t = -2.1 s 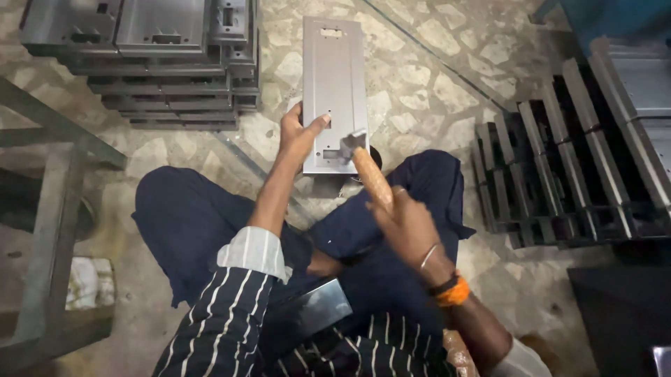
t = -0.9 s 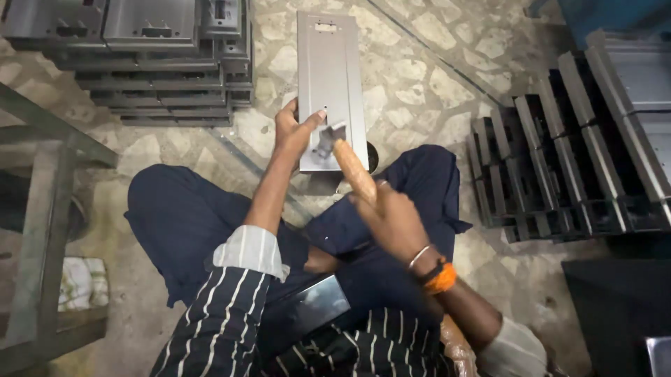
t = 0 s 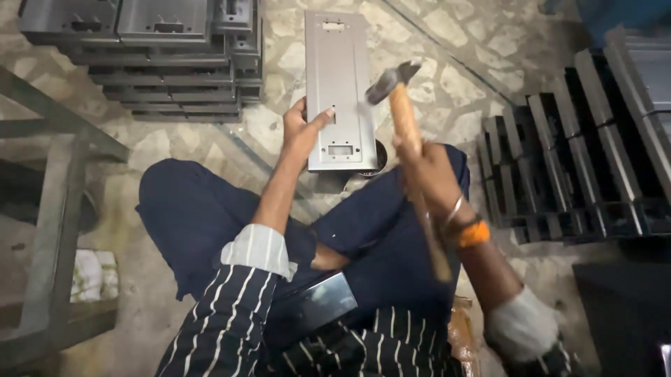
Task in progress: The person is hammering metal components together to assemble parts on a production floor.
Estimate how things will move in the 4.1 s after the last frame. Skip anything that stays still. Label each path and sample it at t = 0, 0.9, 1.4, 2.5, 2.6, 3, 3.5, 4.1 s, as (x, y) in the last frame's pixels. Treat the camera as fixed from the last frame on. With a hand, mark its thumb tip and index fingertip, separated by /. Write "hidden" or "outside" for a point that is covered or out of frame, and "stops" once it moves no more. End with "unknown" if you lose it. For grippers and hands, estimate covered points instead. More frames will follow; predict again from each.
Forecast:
long silver metal panel with cutouts: (339, 90) (337, 74) (344, 64) (337, 67) (323, 75) (285, 93) (268, 112) (276, 119)
wooden-handled hammer: (411, 147) (396, 126) stops
left hand: (331, 112)/(324, 97) (334, 104)/(322, 85) (336, 79)/(321, 63) (310, 74)/(327, 78) (295, 78)/(327, 80) (277, 124)/(313, 125) (267, 154)/(296, 144) (276, 160)/(308, 150)
right hand: (396, 143)/(401, 165) (362, 147)/(362, 137) (366, 161)/(367, 140) (355, 174)/(361, 151) (331, 183)/(336, 156) (355, 140)/(354, 139) (354, 170)/(352, 148) (369, 154)/(367, 148)

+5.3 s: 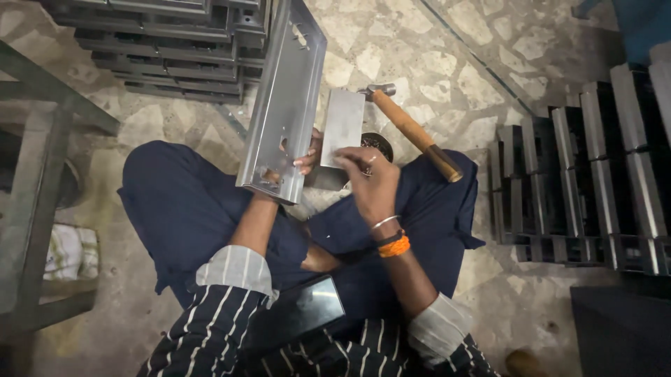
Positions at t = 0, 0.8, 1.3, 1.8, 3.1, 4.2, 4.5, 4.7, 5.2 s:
long silver metal panel with cutouts: (284, 101) (289, 99) (285, 94) (351, 84) (346, 90) (348, 91) (342, 93) (340, 96) (336, 95)
left hand: (281, 135)/(316, 136) (286, 134)/(316, 136) (280, 138)/(304, 141) (335, 103)/(331, 84) (334, 107)/(328, 92) (336, 111)/(331, 94) (331, 113)/(324, 96) stops
right hand: (340, 161)/(341, 154) (352, 162)/(357, 143) (352, 165)/(358, 148) (369, 168)/(365, 165) (363, 171)/(364, 159) (361, 174)/(362, 162) (361, 174)/(361, 163) (362, 175)/(360, 165) (393, 129)/(398, 117)

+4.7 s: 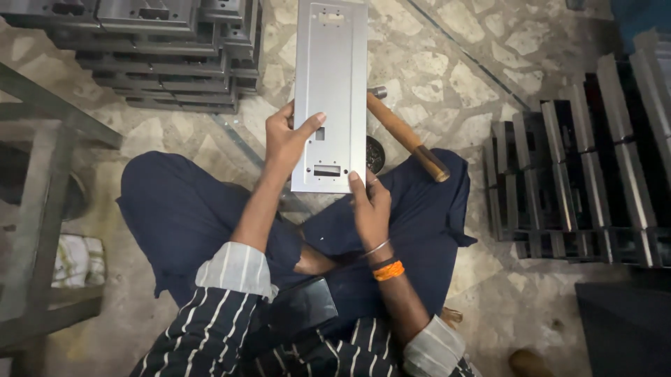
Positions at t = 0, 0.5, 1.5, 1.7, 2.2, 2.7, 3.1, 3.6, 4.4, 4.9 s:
wooden-handled hammer: (405, 134) (398, 131) (393, 195) (373, 200) (362, 197) (351, 192) (502, 157) (536, 142) (426, 170) (531, 148)
right hand: (354, 174)/(353, 165) (388, 128)/(392, 116) (373, 202)/(389, 196) (365, 209)/(386, 205) (355, 210)/(377, 208) (343, 205)/(366, 199) (432, 171)/(447, 165) (452, 150)/(469, 131) (401, 190)/(405, 176) (437, 165)/(447, 158)

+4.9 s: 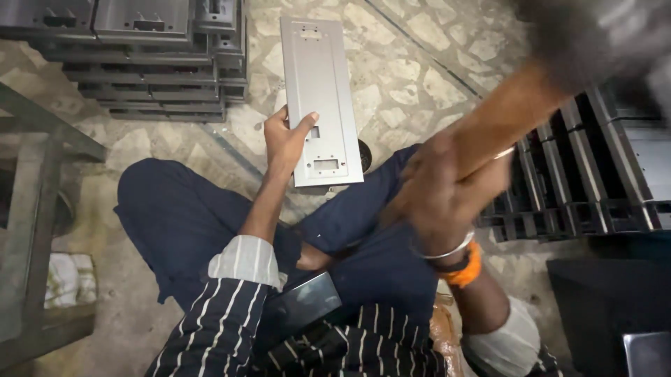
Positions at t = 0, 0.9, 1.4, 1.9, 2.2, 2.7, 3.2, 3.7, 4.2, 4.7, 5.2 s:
long silver metal panel with cutouts: (320, 101) (317, 97) (316, 90) (260, 110) (263, 107) (262, 113) (269, 113) (272, 112) (277, 112) stops
wooden-handled hammer: (501, 120) (383, 129) (386, 122) stops
left hand: (314, 116)/(309, 109) (314, 115)/(304, 106) (307, 108)/(306, 102) (261, 146)/(285, 136) (262, 150)/(295, 139) (263, 146)/(292, 145) (266, 158)/(291, 151) (268, 146)/(297, 146) (272, 149)/(300, 147) stops
right hand: (427, 143)/(434, 139) (381, 143)/(376, 121) (341, 122)/(339, 103) (356, 137)/(359, 138) (360, 149)/(359, 144) (345, 154)/(345, 149) (351, 150)/(350, 144) (338, 143)/(338, 138) (318, 150)/(311, 142) (340, 135)/(343, 133) (336, 130)/(334, 122)

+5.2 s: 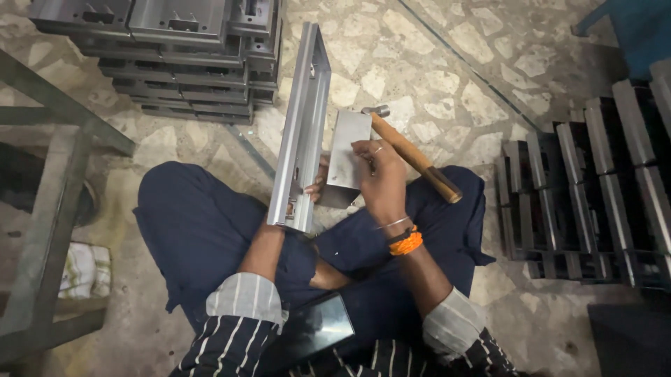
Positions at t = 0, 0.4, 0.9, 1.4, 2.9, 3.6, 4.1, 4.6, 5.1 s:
long silver metal panel with cutouts: (302, 127) (305, 128) (312, 123) (354, 118) (356, 117) (355, 123) stops
left hand: (294, 163)/(323, 164) (296, 166)/(325, 165) (294, 148)/(316, 150) (326, 131)/(328, 117) (326, 131)/(323, 109) (333, 133)/(325, 112) (333, 135)/(328, 112) (333, 134)/(323, 111) (331, 134)/(322, 110)
right hand: (358, 158)/(357, 150) (359, 161)/(358, 145) (362, 166)/(363, 164) (367, 181)/(369, 173) (370, 178)/(372, 167) (371, 174)/(370, 169) stops

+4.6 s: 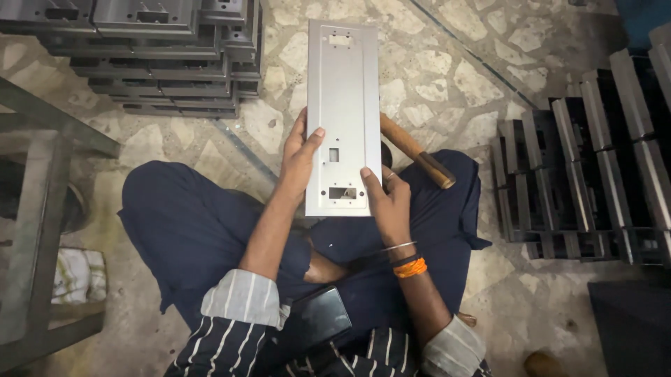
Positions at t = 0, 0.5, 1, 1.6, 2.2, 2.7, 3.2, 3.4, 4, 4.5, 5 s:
wooden-handled hammer: (409, 145) (409, 145) (409, 145) (409, 148) (440, 82) (395, 179) (393, 166) (546, 80) (667, 89) (408, 170) (391, 189)
right hand: (365, 171)/(363, 166) (366, 169)/(365, 163) (366, 169)/(363, 165) (389, 129)/(399, 122) (431, 84)/(435, 97) (386, 197)/(391, 193) (384, 186)/(394, 180) (461, 124)/(477, 118) (547, 110)/(537, 111) (386, 184)/(393, 193) (383, 209)/(396, 212)

